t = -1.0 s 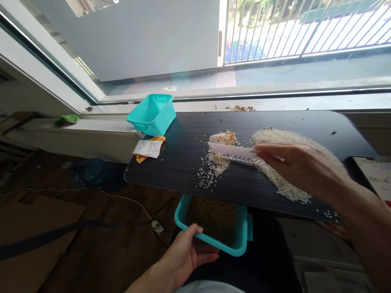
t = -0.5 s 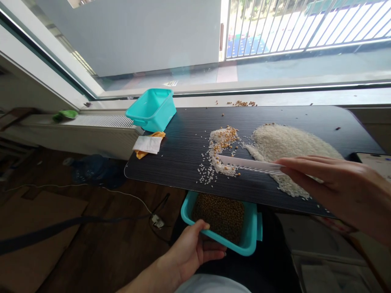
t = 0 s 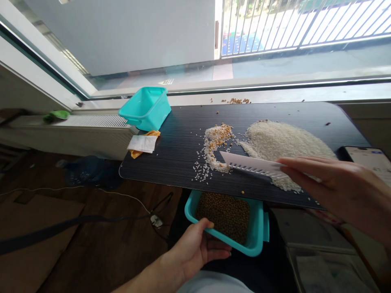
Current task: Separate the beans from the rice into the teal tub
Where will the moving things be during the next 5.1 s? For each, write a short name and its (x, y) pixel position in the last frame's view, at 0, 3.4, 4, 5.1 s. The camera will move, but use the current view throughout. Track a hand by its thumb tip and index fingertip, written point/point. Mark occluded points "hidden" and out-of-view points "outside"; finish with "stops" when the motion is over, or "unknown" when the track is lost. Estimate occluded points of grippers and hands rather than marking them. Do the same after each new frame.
white slotted plastic scraper: (254, 164) (246, 173) hidden (253, 166)
teal tub with beans: (225, 220) (218, 214) stops
left hand: (212, 222)/(221, 227) (206, 219)/(212, 221) stops
right hand: (290, 171)/(276, 169) (267, 172)/(259, 167) unknown

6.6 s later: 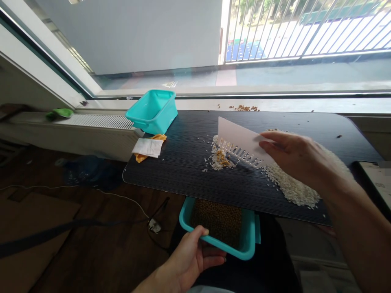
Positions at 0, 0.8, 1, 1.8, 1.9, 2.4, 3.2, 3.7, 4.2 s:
white slotted plastic scraper: (243, 145) (236, 167) (237, 174) (242, 181) (242, 178) (240, 181) (229, 193) (233, 196) (238, 205)
small pile of mixed beans and rice: (222, 155) (225, 150) stops
right hand: (262, 142)/(255, 139) (266, 174)/(253, 168) (270, 180)/(254, 173) (276, 187)/(260, 179) (277, 187)/(260, 179) (276, 192)/(259, 184) (262, 197)/(247, 192) (269, 203)/(254, 198) (279, 212)/(262, 205)

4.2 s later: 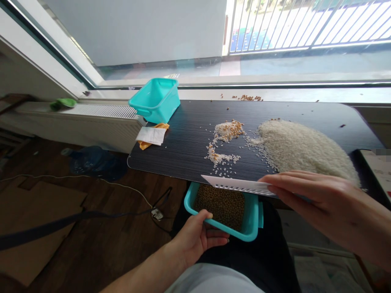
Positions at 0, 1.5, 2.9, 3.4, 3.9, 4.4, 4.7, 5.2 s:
white slotted plastic scraper: (238, 185) (224, 137) (232, 158) (180, 157) (215, 173) (256, 190) (219, 168) (247, 157)
teal tub with beans: (222, 209) (218, 208) (197, 201) (197, 202) (198, 204) (225, 214) (222, 215) (219, 211)
left hand: (211, 214)/(217, 215) (207, 209)/(211, 211) (187, 206)/(191, 207) (187, 208)/(191, 209) (188, 210)/(191, 211) (209, 217)/(218, 220) (207, 215)/(215, 218) (208, 214)/(214, 217)
right hand: (277, 189)/(261, 184) (241, 132)/(237, 135) (253, 158)/(245, 152) (201, 150)/(195, 150) unknown

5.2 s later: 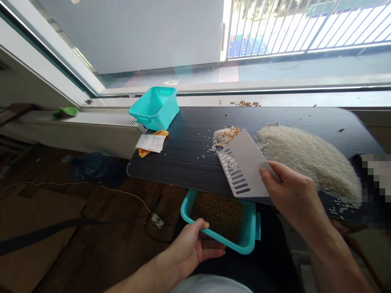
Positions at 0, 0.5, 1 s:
white slotted plastic scraper: (246, 164) (297, 150) (240, 114)
right hand: (263, 168)/(257, 165) (320, 150)/(311, 151) (245, 116)/(249, 113)

